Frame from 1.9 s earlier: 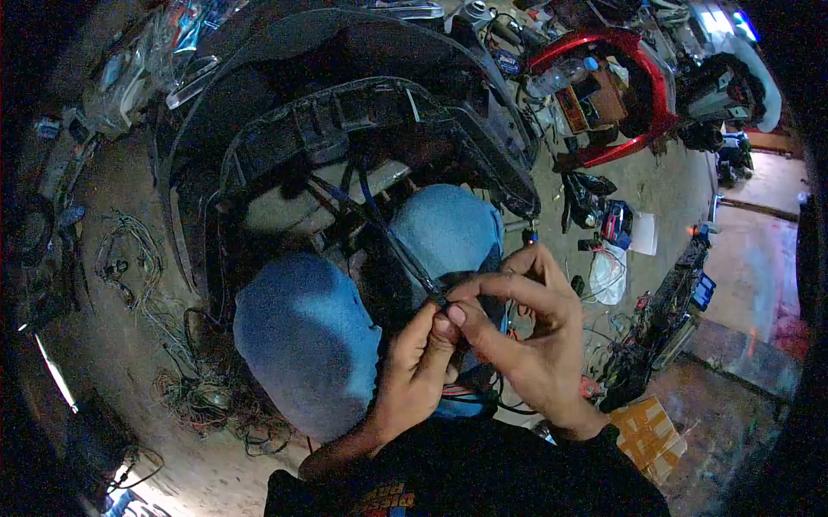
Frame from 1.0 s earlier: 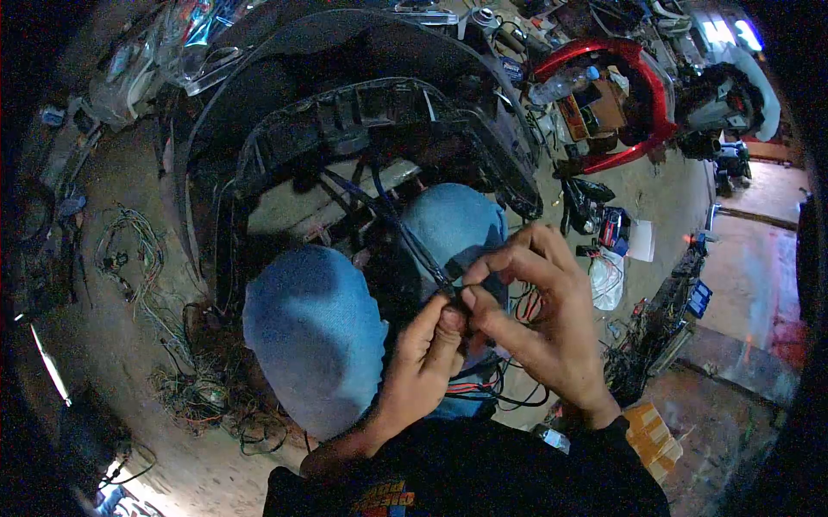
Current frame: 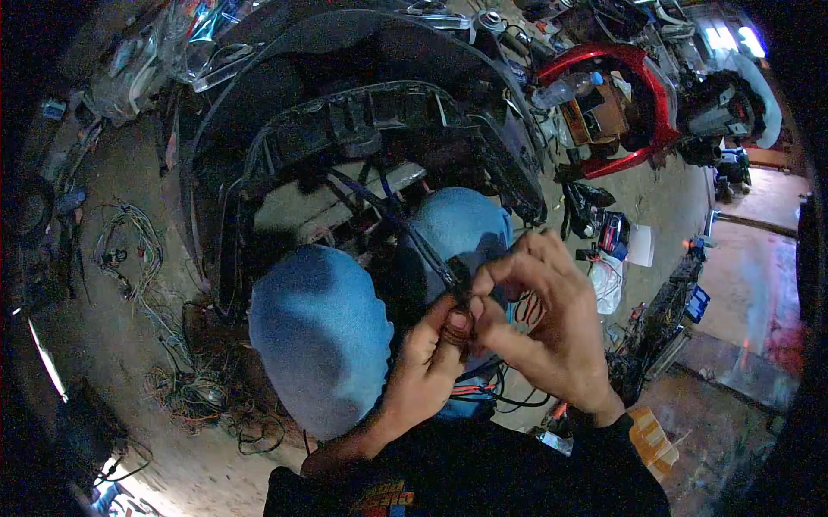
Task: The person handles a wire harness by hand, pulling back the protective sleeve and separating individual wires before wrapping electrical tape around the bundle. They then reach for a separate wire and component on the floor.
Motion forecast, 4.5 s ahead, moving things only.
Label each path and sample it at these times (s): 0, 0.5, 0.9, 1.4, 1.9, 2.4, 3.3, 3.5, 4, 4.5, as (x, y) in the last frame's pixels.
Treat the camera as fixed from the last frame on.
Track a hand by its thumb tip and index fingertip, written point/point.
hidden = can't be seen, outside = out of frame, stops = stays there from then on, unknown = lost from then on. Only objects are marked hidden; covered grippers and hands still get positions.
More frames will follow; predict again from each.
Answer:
black wire harness with white connector: (455, 288) (455, 290) (453, 286) (456, 287) (455, 286) (454, 289) (454, 288) (454, 289) (458, 288) (462, 304)
right hand: (476, 314)/(493, 291) (480, 307)/(488, 281) (472, 314)/(487, 280) (491, 315)/(505, 283) (477, 305)/(484, 283) (488, 296)/(494, 271) (473, 319)/(485, 289) (484, 307)/(495, 278) (483, 313)/(495, 291) (523, 338)/(515, 308)

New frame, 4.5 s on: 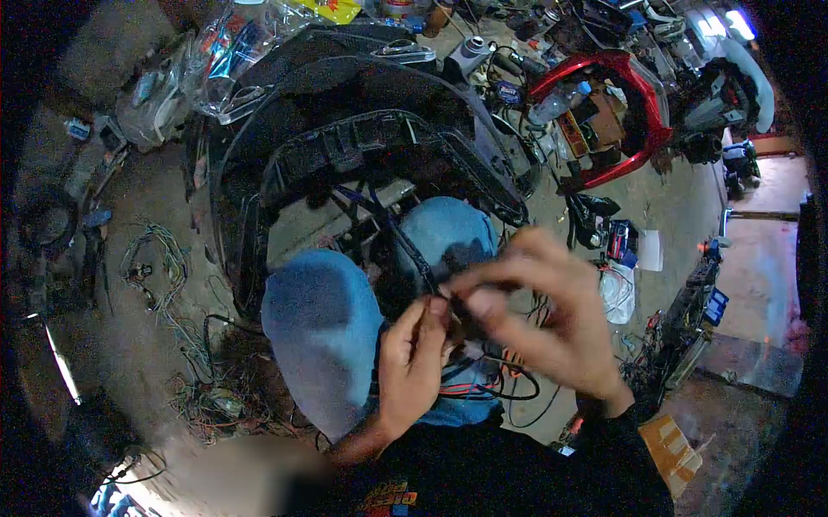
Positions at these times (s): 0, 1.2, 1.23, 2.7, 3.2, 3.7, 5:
black wire harness with white connector: (433, 287) (389, 298) (392, 300) (386, 300) (412, 313) (418, 299) (407, 288)
strip of black electrical tape: hidden hidden hidden hidden (433, 297) (392, 327) (408, 313)
left hand: (439, 305)/(458, 300) (371, 323)/(386, 340) (375, 322)/(390, 341) (362, 330)/(384, 350) (407, 326)/(430, 354) (435, 318)/(451, 331) (416, 328)/(445, 330)
right hand: (478, 307)/(472, 284) (402, 297)/(385, 302) (406, 298)/(392, 301) (406, 299)/(381, 307) (458, 309)/(452, 307) (453, 467)/(420, 441) (396, 374)/(402, 351)

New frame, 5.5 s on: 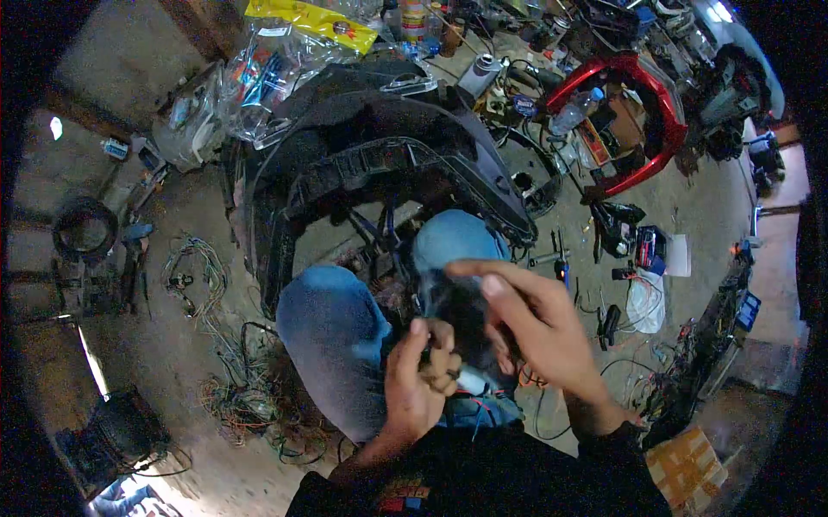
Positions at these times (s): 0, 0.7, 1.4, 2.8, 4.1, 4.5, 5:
black wire harness with white connector: (422, 305) (418, 310) (414, 304) (412, 298) (406, 312) (405, 313) (420, 311)
strip of black electrical tape: (423, 310) (433, 311) hidden (402, 313) (423, 307) (423, 295) (436, 298)
left hand: (411, 322)/(441, 339) (401, 322)/(422, 351) (400, 318)/(440, 338) (428, 319)/(454, 334) (385, 321)/(403, 364) (391, 325)/(408, 356) (395, 324)/(420, 336)
right hand: (489, 286)/(458, 275) (453, 312)/(459, 310) (444, 288)/(427, 266) (435, 373)/(418, 332) (441, 298)/(440, 295) (433, 292)/(429, 290) (456, 305)/(449, 282)

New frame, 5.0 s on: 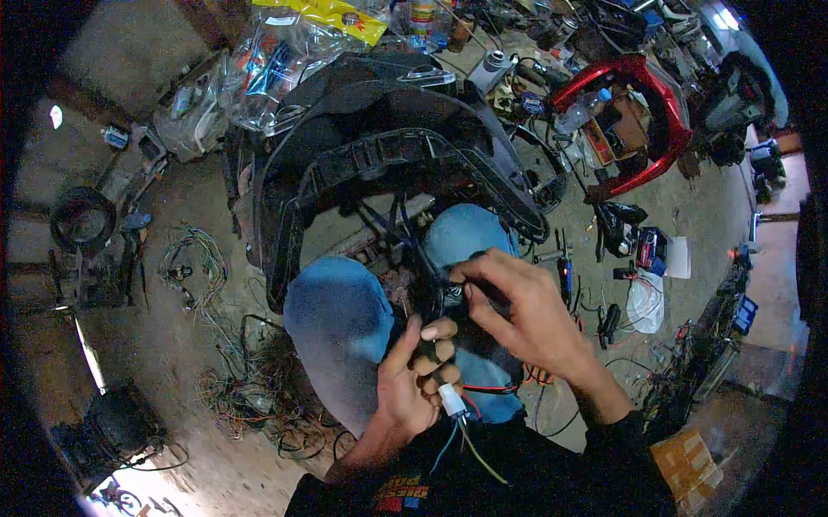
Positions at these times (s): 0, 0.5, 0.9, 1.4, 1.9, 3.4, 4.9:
black wire harness with white connector: (435, 305) (440, 303) (436, 297) (444, 293) (443, 281) (428, 302) (409, 295)
strip of black electrical tape: (453, 292) (457, 283) (450, 293) (472, 280) (411, 340) (452, 291) hidden
left hand: (409, 318)/(434, 331) (426, 311)/(439, 339) (426, 311)/(438, 305) (442, 307)/(454, 310) (449, 295)/(463, 299) (410, 317)/(439, 319) (390, 312)/(419, 333)
right hand: (474, 299)/(467, 276) (482, 280)/(478, 274) (472, 304)/(480, 278) (502, 290)/(496, 295) (401, 487)/(381, 462) (486, 300)/(476, 273) (427, 293)/(392, 284)

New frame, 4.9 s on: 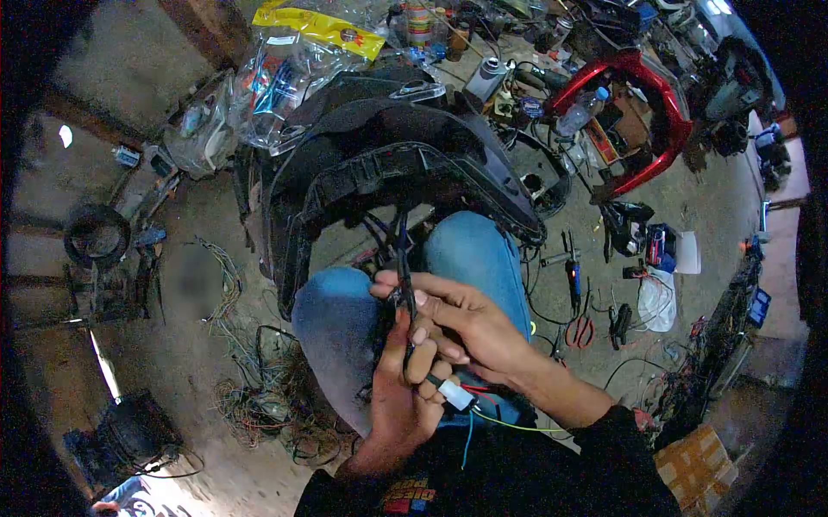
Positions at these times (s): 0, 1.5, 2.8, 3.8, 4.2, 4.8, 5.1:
black wire harness with white connector: (408, 300) (436, 295) (425, 291) (411, 304) (426, 309) (437, 297) (446, 293)
strip of black electrical tape: hidden (377, 379) hidden hidden (442, 312) (431, 336) (426, 353)
left hand: (390, 316)/(417, 335) (436, 309)/(461, 309) (433, 327)/(445, 315) (397, 330)/(420, 330) (400, 344)/(423, 339) (451, 312)/(468, 311) (458, 307)/(478, 305)
right hand: (423, 297)/(391, 289) (436, 408)/(432, 379) (434, 358)/(445, 336) (425, 313)/(402, 290) (459, 318)/(457, 307) (429, 428)/(409, 400) (423, 462)/(391, 442)

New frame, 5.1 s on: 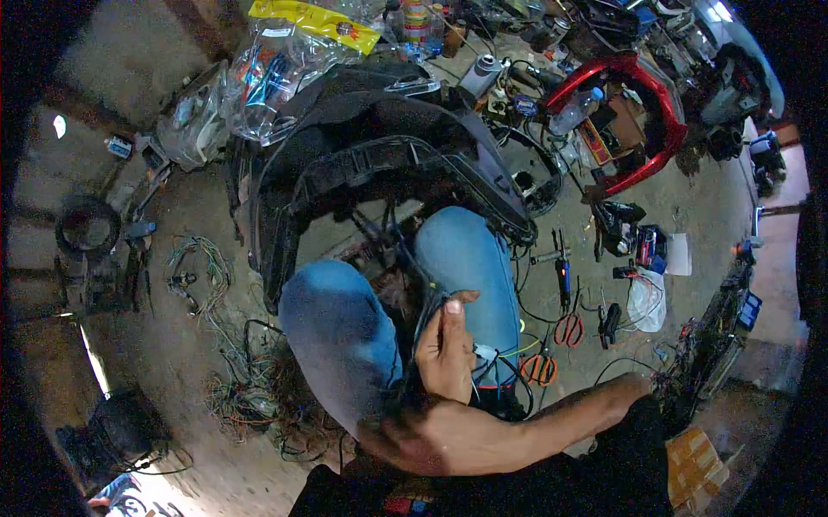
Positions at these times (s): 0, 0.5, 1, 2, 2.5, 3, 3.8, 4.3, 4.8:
black wire harness with white connector: (435, 288) (404, 296) (403, 301) (424, 293) (409, 302) (402, 305) (402, 307) (428, 299) (433, 298)
strip of black electrical tape: (414, 349) (415, 329) (416, 305) (411, 340) (357, 398) (344, 398) hidden hidden hidden
left hand: (447, 303)/(467, 301) (390, 313)/(418, 313) (374, 323)/(389, 339) (437, 310)/(455, 317) (397, 316)/(428, 320) (378, 326)/(394, 353) (396, 317)/(420, 332) (437, 318)/(456, 310) (445, 314)/(457, 307)
right hand: (412, 459)/(379, 438) (431, 305)/(403, 294) (431, 309)/(425, 306) (408, 475)/(382, 454) (445, 300)/(419, 281) (415, 307)/(403, 316) (490, 383)/(493, 354) (561, 333)/(551, 321) (552, 316)/(545, 284)

